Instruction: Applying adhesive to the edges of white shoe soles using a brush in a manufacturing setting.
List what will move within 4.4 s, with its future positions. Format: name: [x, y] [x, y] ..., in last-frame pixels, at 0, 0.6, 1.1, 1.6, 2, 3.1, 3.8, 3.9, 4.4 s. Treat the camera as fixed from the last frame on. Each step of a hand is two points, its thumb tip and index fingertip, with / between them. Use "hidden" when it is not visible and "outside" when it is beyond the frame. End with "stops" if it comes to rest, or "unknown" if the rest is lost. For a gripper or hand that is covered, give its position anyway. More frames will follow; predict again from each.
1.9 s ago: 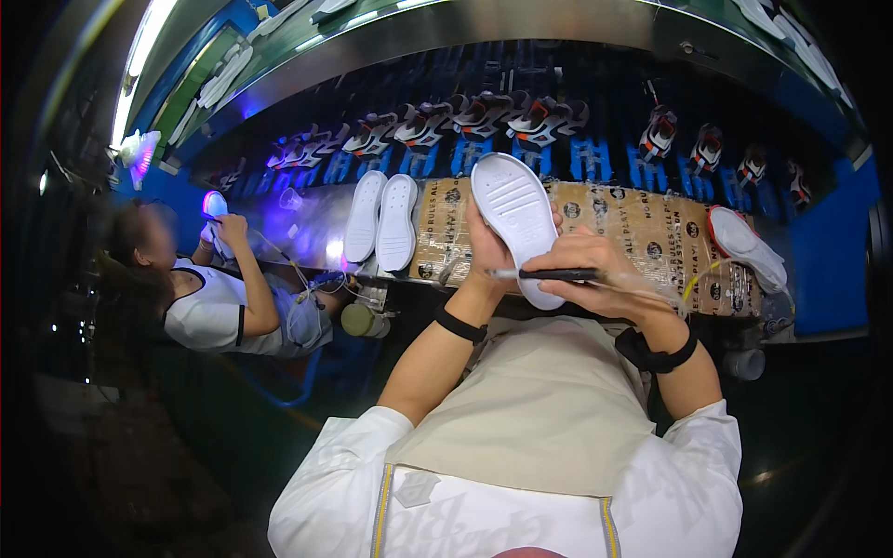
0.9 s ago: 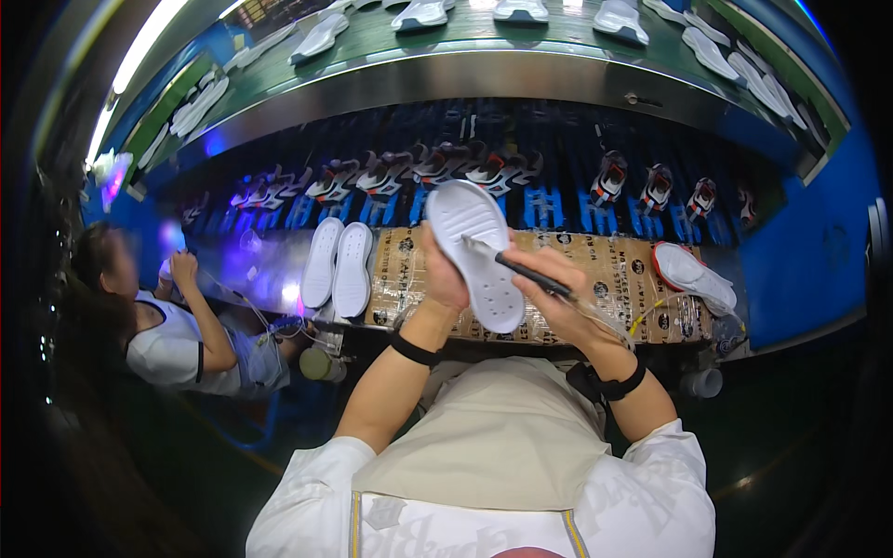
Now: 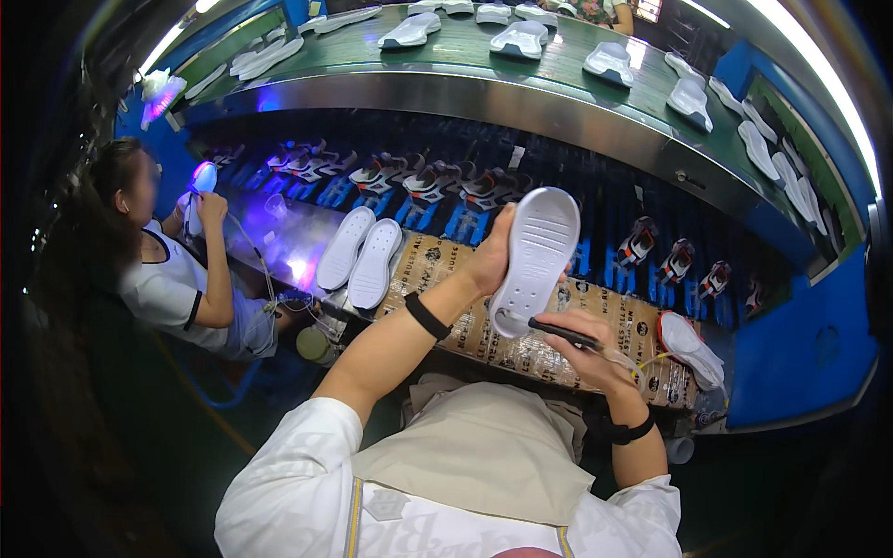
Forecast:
black-handled glue brush: [561, 332] [522, 326] [527, 321] [547, 347] [578, 327] [577, 285] [562, 300] [536, 326] [531, 329]
white shoe sole: [536, 261] [545, 293] [528, 295] [489, 250] [474, 312] [525, 307] [517, 302] [514, 297] [503, 264]
left hand: [500, 195]/[562, 222] [584, 251]/[570, 285] [566, 252]/[547, 285] [481, 195]/[516, 224] [414, 279]/[478, 303] [506, 300]/[546, 308] [491, 296]/[533, 297] [488, 294]/[529, 293] [474, 264]/[525, 263]
right hand: [542, 345]/[538, 325] [534, 357]/[522, 337] [532, 355]/[520, 336] [534, 357]/[527, 340] [567, 328]/[564, 317] [561, 284]/[565, 268] [544, 307]/[546, 286] [529, 325]/[527, 305] [517, 346]/[515, 324]

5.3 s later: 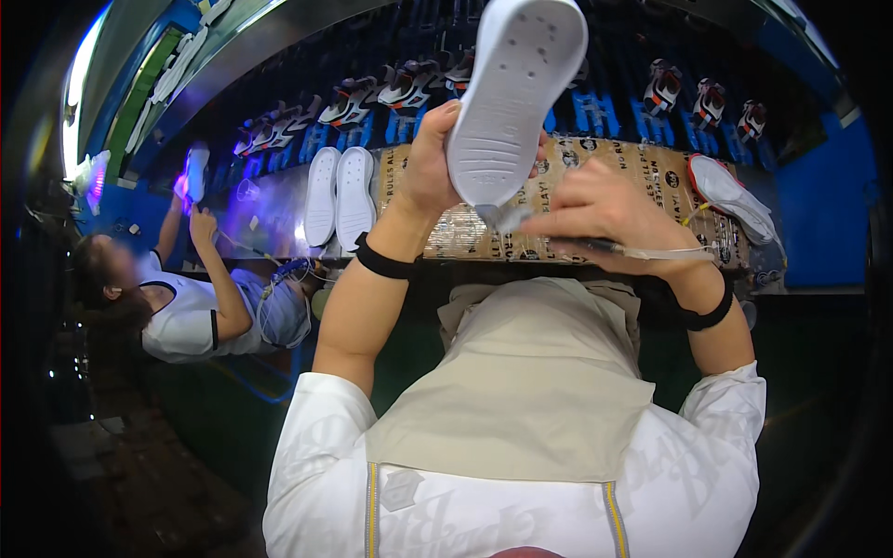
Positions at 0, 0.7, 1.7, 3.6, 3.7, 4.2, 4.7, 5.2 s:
black-handled glue brush: [565, 237] [565, 245] [566, 250] [593, 190] [593, 192] [594, 200] [589, 202] [582, 195]
white shoe sole: [513, 100] [512, 121] [505, 148] outside stops
white shoe sole: hidden hidden hidden hidden hidden hidden [196, 61] [183, 91]
left hand: [451, 98]/[529, 99] [473, 105]/[530, 121] [457, 143]/[518, 137] [260, 26]/[269, 20] [226, 28]/[230, 24] [186, 73]/[175, 69] [186, 43]/[179, 64] [184, 98]/[184, 96]
right hand: [557, 255]/[532, 233] [554, 267]/[533, 243] [563, 269]/[544, 243] [590, 195]/[587, 181] [591, 198]/[588, 184] [589, 201]/[587, 188] [582, 205]/[582, 187] [572, 198]/[574, 181]

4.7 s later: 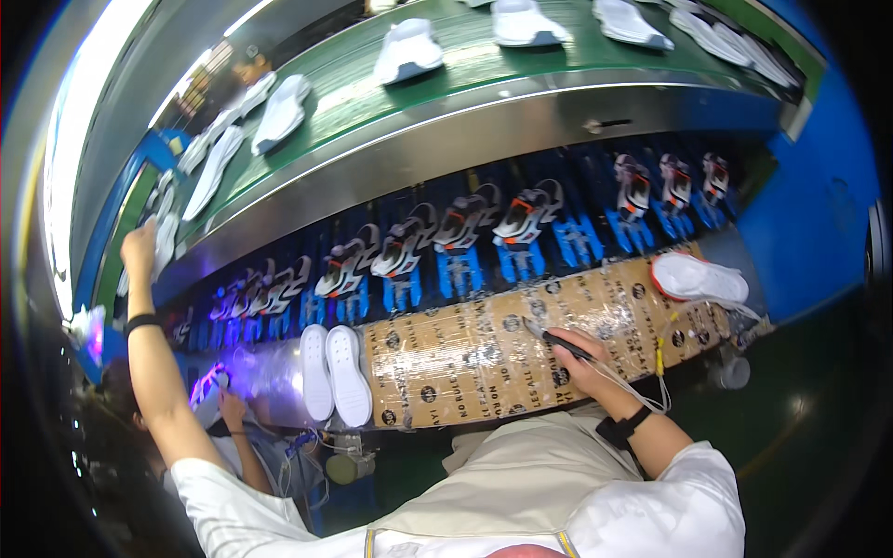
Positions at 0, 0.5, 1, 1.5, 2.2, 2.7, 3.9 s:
black-handled glue brush: [562, 343] [554, 339] [564, 330] [512, 342] [500, 385] [498, 428] [508, 399]
white shoe sole: [165, 240] [160, 282] [415, 353] [499, 381] [476, 380] [436, 368] [487, 322]
left hand: [151, 220]/[149, 241] [162, 291]/[162, 286] [373, 349]/[412, 311] [442, 361]/[489, 331] [416, 365]/[464, 337] [382, 359]/[446, 333] [474, 261]/[508, 282]
right hand: [556, 349]/[553, 331] [546, 345]/[545, 328] [554, 331]/[546, 320] [500, 344]/[492, 334] [498, 403]/[474, 389] [492, 438]/[471, 429] [516, 425]/[485, 417]

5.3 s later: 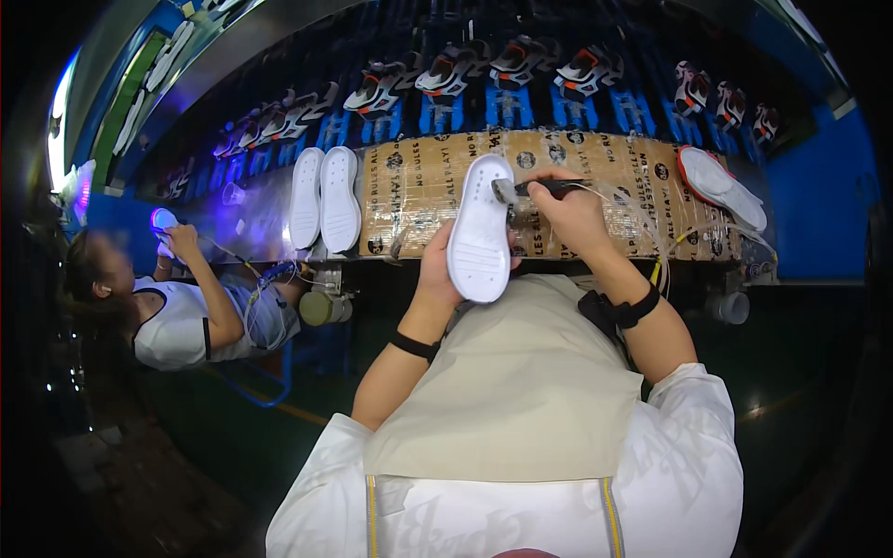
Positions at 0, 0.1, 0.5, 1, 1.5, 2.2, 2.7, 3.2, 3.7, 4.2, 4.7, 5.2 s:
black-handled glue brush: [541, 188] [536, 187] [530, 180] [507, 257] [538, 197] [524, 271] [551, 253] [559, 240] [595, 198] [573, 211] stops
white shoe sole: [483, 229] [491, 223] [488, 195] [475, 170] [465, 184] [441, 136] [505, 130] [525, 146] [350, 75] outside stops
left hand: [454, 219]/[497, 211] [463, 210]/[506, 201] [453, 188]/[493, 173] [450, 171]/[500, 152] [427, 183]/[472, 165] [390, 158]/[472, 123] [441, 132]/[513, 125] [480, 125]/[528, 138] [263, 90]/[362, 39] [250, 27]/[269, 8] [238, 8]/[210, 32] [168, 70]/[162, 72]
right hand: [532, 191]/[531, 185] [527, 191]/[528, 185] [517, 207]/[506, 184] [502, 257]/[483, 235] [533, 210]/[519, 187] [517, 287]/[498, 265] [533, 271]/[513, 243] [544, 263]/[525, 241] [589, 207]/[580, 188] [566, 219]/[558, 204] [565, 207]/[561, 194] [568, 215]/[568, 203]

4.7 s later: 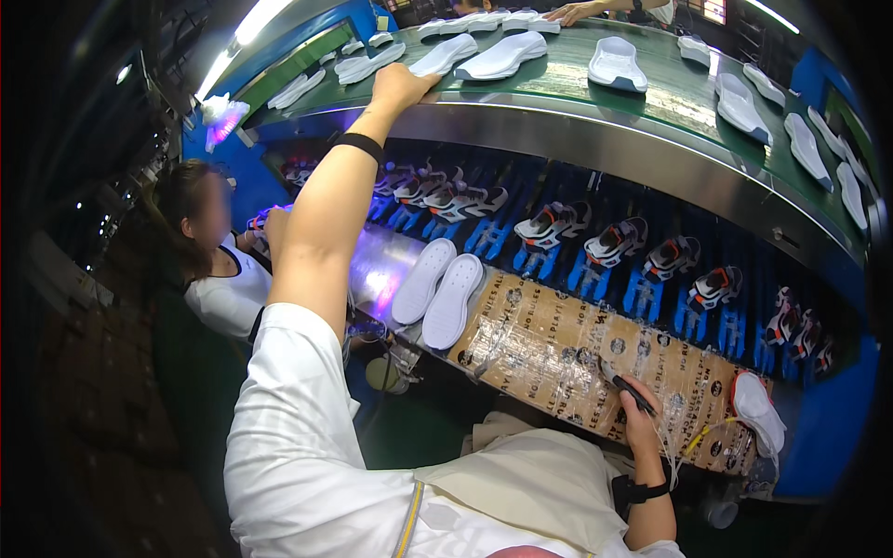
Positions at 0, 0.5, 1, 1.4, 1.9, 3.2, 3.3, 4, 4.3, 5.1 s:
black-handled glue brush: [629, 391] [628, 396] [627, 402] [625, 398] [623, 388] [638, 356] [621, 357] [566, 410] [578, 405] [591, 412]
white shoe sole: [371, 63] [371, 63] [357, 61] [361, 87] hidden hidden hidden hidden hidden hidden
white shoe sole: hidden hidden hidden [356, 62] [369, 105] [578, 369] [580, 371] [546, 326] [535, 299] [611, 313]
left hand: [437, 73]/[402, 77] [347, 79]/[340, 76] [348, 83]/[341, 77] [355, 66]/[336, 76] [382, 110]/[376, 103] [549, 314]/[601, 325] [544, 314]/[596, 319] [506, 281]/[578, 293] [486, 243]/[575, 269] [637, 244]/[651, 280]
right hand: [622, 394]/[624, 381] [621, 401]/[626, 390] [621, 406]/[624, 396] [618, 401]/[622, 389] [617, 387]/[619, 375] [616, 372]/[616, 348] [605, 368]/[604, 343] [563, 410]/[557, 390] [565, 413]/[558, 389] [580, 419]/[567, 395]

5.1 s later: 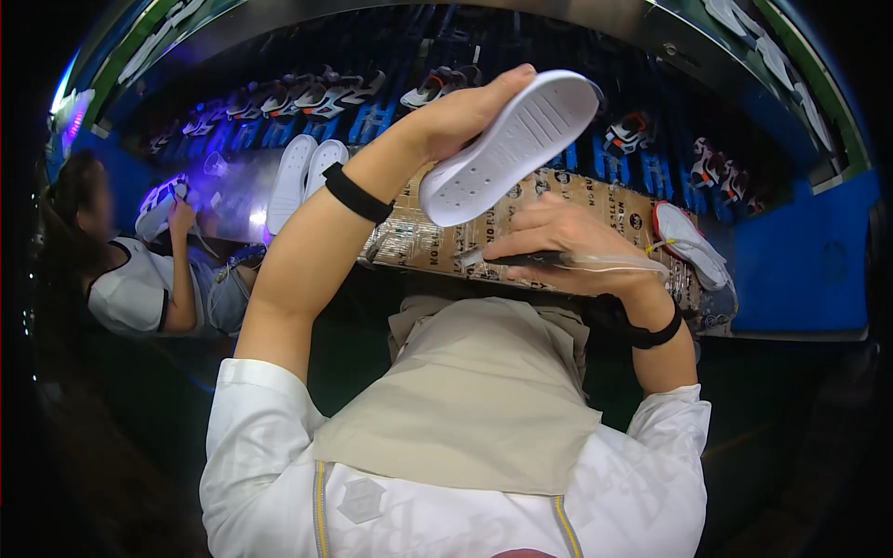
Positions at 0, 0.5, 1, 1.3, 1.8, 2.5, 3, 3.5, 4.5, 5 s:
black-handled glue brush: [523, 258] [534, 236] [566, 208] [543, 210] [490, 193] [459, 243] [480, 232] [506, 247] [526, 251] [576, 213]
white shoe sole: [512, 148] [498, 166] [411, 150] [437, 231] [461, 210] [444, 191] [423, 158] [428, 129] [491, 170] [377, 102]
left hand: [527, 67]/[550, 110] [539, 99]/[538, 132] [349, 116]/[419, 113] [385, 208]/[446, 219] [415, 218]/[469, 213] [411, 206]/[456, 188] [381, 172]/[438, 146] [366, 135]/[453, 122] [448, 143]/[488, 164] [314, 96]/[392, 88]
right hand: [513, 270]/[489, 245] [527, 242]/[505, 217] [552, 217]/[541, 196] [529, 211]/[523, 198] [477, 191]/[478, 189] [447, 251]/[435, 230] [459, 243]/[445, 218] [470, 277]/[451, 254] [506, 268]/[489, 241] [565, 218]/[559, 198]

